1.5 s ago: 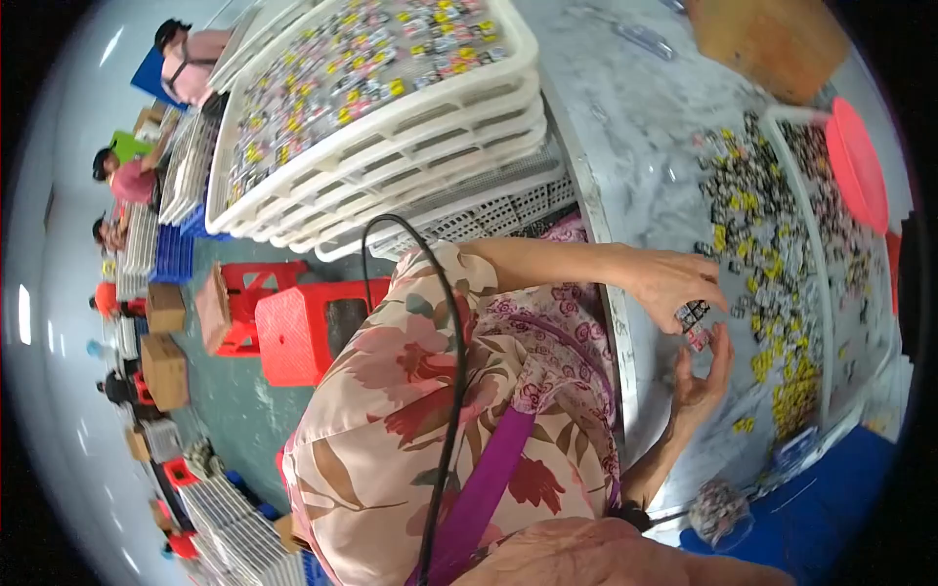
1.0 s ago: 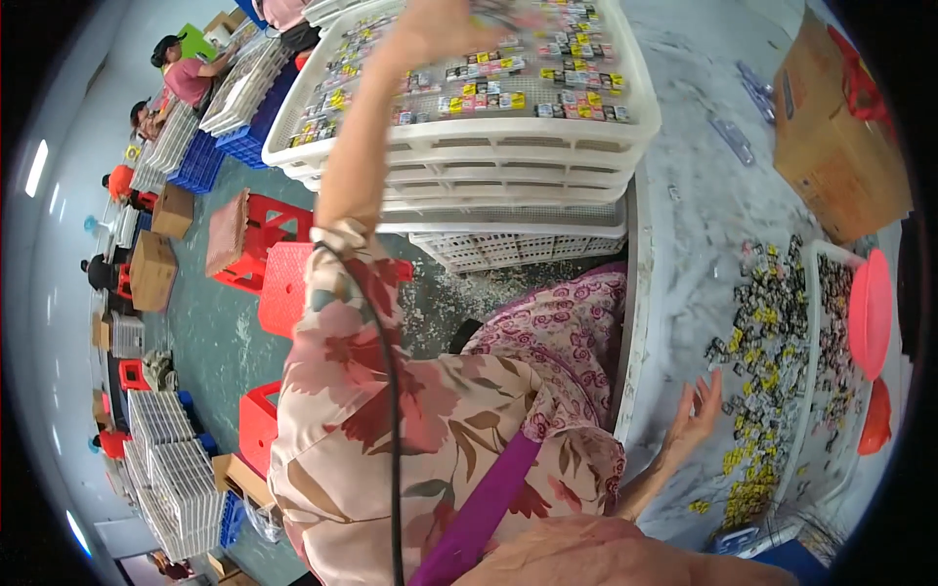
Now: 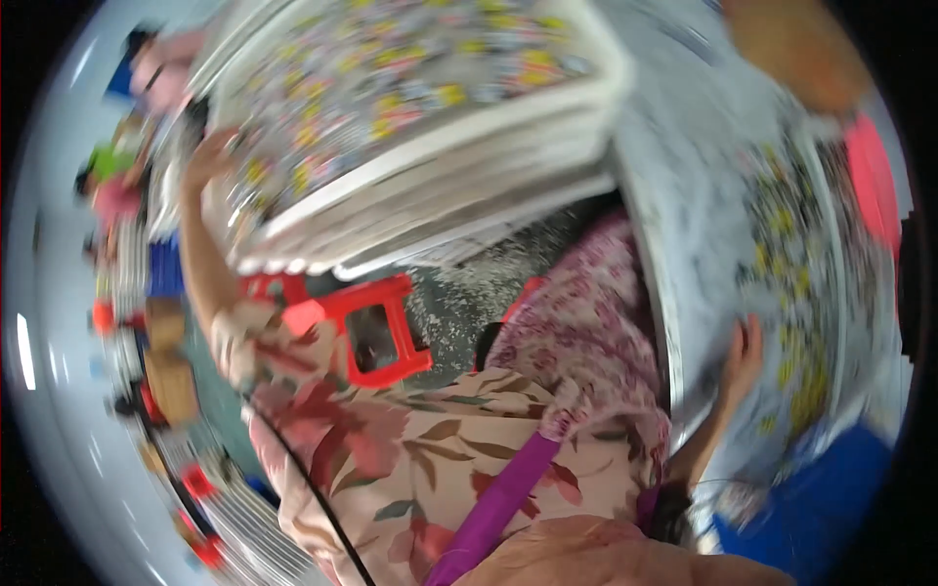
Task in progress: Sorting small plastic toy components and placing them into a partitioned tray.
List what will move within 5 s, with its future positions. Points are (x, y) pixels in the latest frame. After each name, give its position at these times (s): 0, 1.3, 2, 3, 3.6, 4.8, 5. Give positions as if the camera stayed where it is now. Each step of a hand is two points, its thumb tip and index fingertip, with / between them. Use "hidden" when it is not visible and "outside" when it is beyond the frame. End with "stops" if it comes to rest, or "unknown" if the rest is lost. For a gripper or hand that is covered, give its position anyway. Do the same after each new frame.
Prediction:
clear plastic holder: hidden (657, 21) hidden (694, 356) stops
white miniature carton: hidden (771, 396) (750, 376) (750, 370) hidden (719, 339) (724, 346)
black miniature carton: hidden (729, 420) (752, 387) (759, 386) (761, 388) (727, 349) (729, 352)
yellow miniature carton: hidden (787, 386) (787, 386) (787, 386) (770, 391) (732, 357) (733, 359)
left hand: (236, 160)/(237, 128) (653, 18)/(650, 15) (701, 322)/(706, 319) (746, 349)/(762, 350) (742, 380)/(758, 378) (699, 336)/(716, 328) (701, 339)/(716, 333)
right hand: (737, 330)/(749, 316) (767, 417)/(777, 413) (747, 384)/(760, 379) (746, 387)/(765, 376) (759, 389)/(770, 381) (708, 355)/(720, 340) (706, 358)/(719, 344)

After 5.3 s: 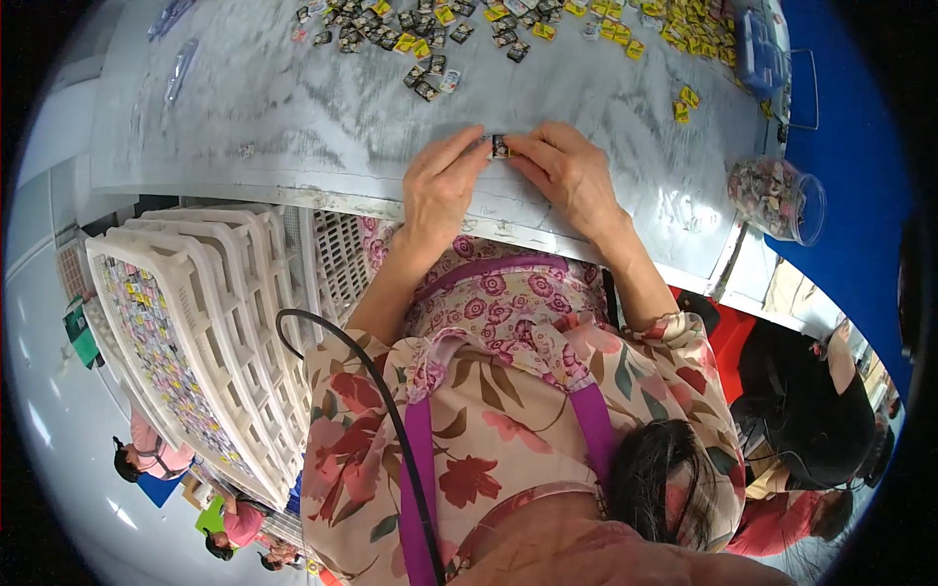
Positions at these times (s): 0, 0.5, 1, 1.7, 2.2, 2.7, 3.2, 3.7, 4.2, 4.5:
yellow miniature carton: hidden (424, 45) (416, 52) (408, 60) (541, 102) stops
white miniature carton: (450, 81) (448, 82) (554, 105) (552, 94) (559, 103) stops
pink miniature carton: (298, 34) (298, 34) (298, 34) (298, 34) (298, 34) hidden hidden hidden (414, 62) (521, 108)
left hand: (479, 163)/(480, 144) (418, 52)/(417, 33) (413, 63)/(417, 43) (407, 66)/(409, 40) (531, 112)/(543, 83) outside (296, 1)/outside (312, 37)/(300, 32) (394, 56)/(400, 45) (515, 108)/(515, 102)
right hand: (521, 164)/(513, 142) (458, 90)/(449, 66) (564, 117)/(557, 91) (560, 107)/(556, 83) (571, 113)/(569, 92) (646, 63)/(653, 41) outside outside outside outside

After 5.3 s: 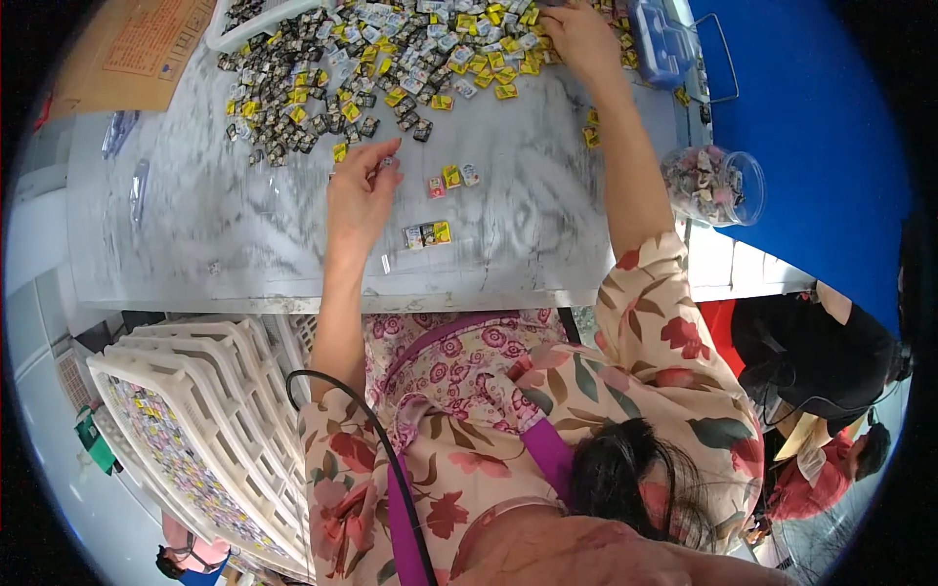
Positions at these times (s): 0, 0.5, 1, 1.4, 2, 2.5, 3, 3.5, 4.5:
pink miniature carton: (388, 164) (402, 170) (412, 175) (407, 187) (419, 190) stops
grey miniature carton: hidden hidden hidden hidden hidden (527, 65) (508, 167) (500, 169) hidden
left hand: (392, 164)/(397, 143) (414, 176)/(408, 149) (418, 179)/(416, 159) (416, 195)/(416, 169) (446, 142)/(444, 111) (483, 41)/(481, 36) (399, 178)/(401, 162) (408, 191)/(404, 167) (431, 191)/(424, 166)
right hand: (554, 14)/(555, 12) (565, 5)/(575, 11) (493, 148)/(493, 132) (501, 175)/(492, 152) (570, 60)/(577, 54) (528, 79)/(526, 62) (505, 182)/(498, 143) (492, 187)/(480, 148) (466, 188)/(455, 164)

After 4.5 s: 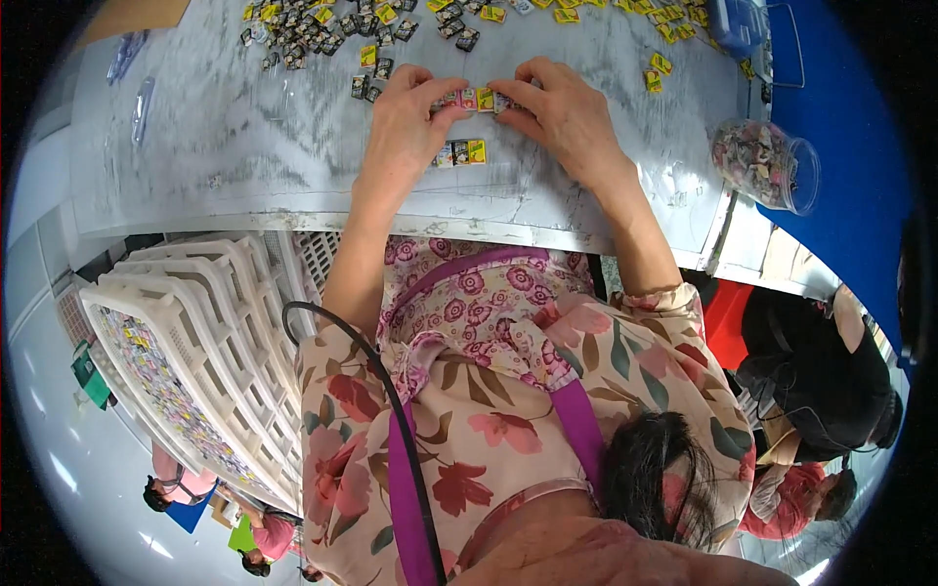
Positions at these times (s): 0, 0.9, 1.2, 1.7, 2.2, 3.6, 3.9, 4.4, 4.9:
yellow miniature carton: (485, 100) (480, 107) (469, 160) (464, 179) (464, 177) (462, 168) (463, 169) hidden hidden
white miniature carton: (501, 101) (496, 108) (486, 162) (483, 166) (480, 170) (477, 168) hidden hidden hidden
pink miniature carton: (467, 100) (462, 106) (452, 159) (447, 178) (449, 176) hidden (447, 170) hidden hidden
pink miniature carton: (531, 92) (531, 92) (531, 92) (531, 92) (531, 92) (492, 170) hidden hidden hidden
white and blue miniature carton: (438, 103) hidden hidden hidden hidden hidden (429, 169) (419, 172) (421, 173)
left hand: (466, 111)/(461, 83) (450, 113)/(454, 86) (442, 167)/(443, 140) (439, 188)/(440, 159) (434, 186)/(438, 161) (448, 184)/(448, 172) (423, 176)/(419, 157) (423, 184)/(413, 156) (419, 185)/(415, 152)
right hand: (507, 112)/(498, 84) (501, 121)/(491, 93) (497, 174)/(484, 144) (487, 194)/(480, 163) (500, 199)/(501, 155) (517, 182)/(514, 165) (488, 183)/(480, 163) (449, 178)/(437, 161) (456, 183)/(440, 164)

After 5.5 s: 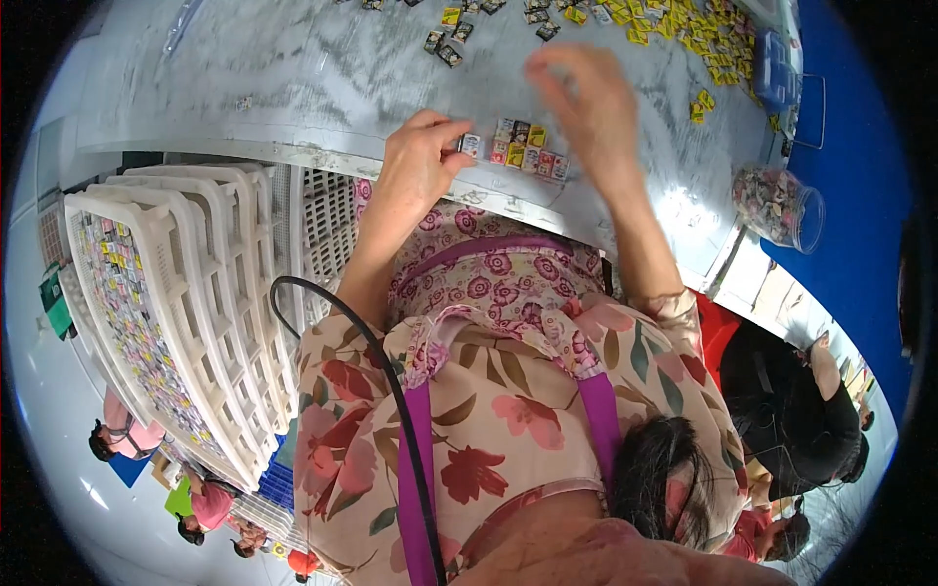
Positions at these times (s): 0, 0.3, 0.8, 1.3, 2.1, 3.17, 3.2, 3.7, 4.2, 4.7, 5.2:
black miniature carton: (448, 56) (449, 54) (498, 112) (487, 146) (489, 144) hidden hidden hidden hidden hidden hidden
left hand: (464, 158)/(467, 126) (469, 159)/(471, 125) (475, 162)/(478, 135) (475, 158)/(474, 133) (485, 159)/(485, 109) (508, 174)/(522, 116) (508, 173)/(522, 117) (511, 171)/(519, 120) (510, 168)/(520, 119) stops
right hand: (531, 86)/(528, 68) (466, 62)/(454, 51) (503, 127)/(492, 97) (502, 161)/(495, 138) (560, 189)/(575, 128) (539, 166)/(543, 138) (540, 164)/(542, 138) (539, 154)/(538, 138) (540, 154)/(536, 134) (540, 155)/(536, 139) (550, 164)/(548, 134)

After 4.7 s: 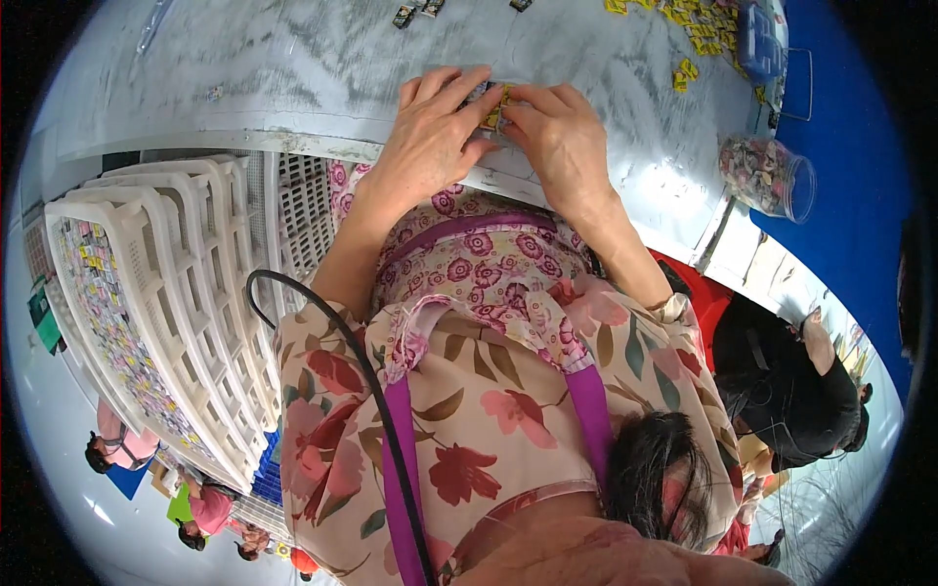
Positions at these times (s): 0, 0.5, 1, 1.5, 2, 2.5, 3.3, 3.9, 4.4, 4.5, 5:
clear plastic holder: (488, 129) (492, 126) (493, 128) (507, 124) (198, 250) (146, 423) (151, 387) hidden hidden hidden hidden
yellow miniature carton: (503, 98) (511, 94) (517, 100) (511, 101) (154, 270) hidden hidden hidden hidden hidden hidden
yellow miniature carton: (491, 119) (491, 116) (495, 119) (502, 119) (190, 257) hidden hidden hidden hidden hidden hidden
left hand: (479, 143)/(497, 92) (484, 139)/(500, 87) (472, 124)/(463, 61) (452, 104)/(457, 82) (162, 288)/(154, 248) (143, 444)/(136, 431) (152, 424)/(154, 425) (180, 418)/(178, 417) stops
right hand: (517, 129)/(512, 112) (527, 137)/(524, 105) (537, 143)/(538, 87) (532, 140)/(532, 90) (376, 150)/(313, 91) (416, 104)/(402, 84) (429, 93)/(420, 86) stops

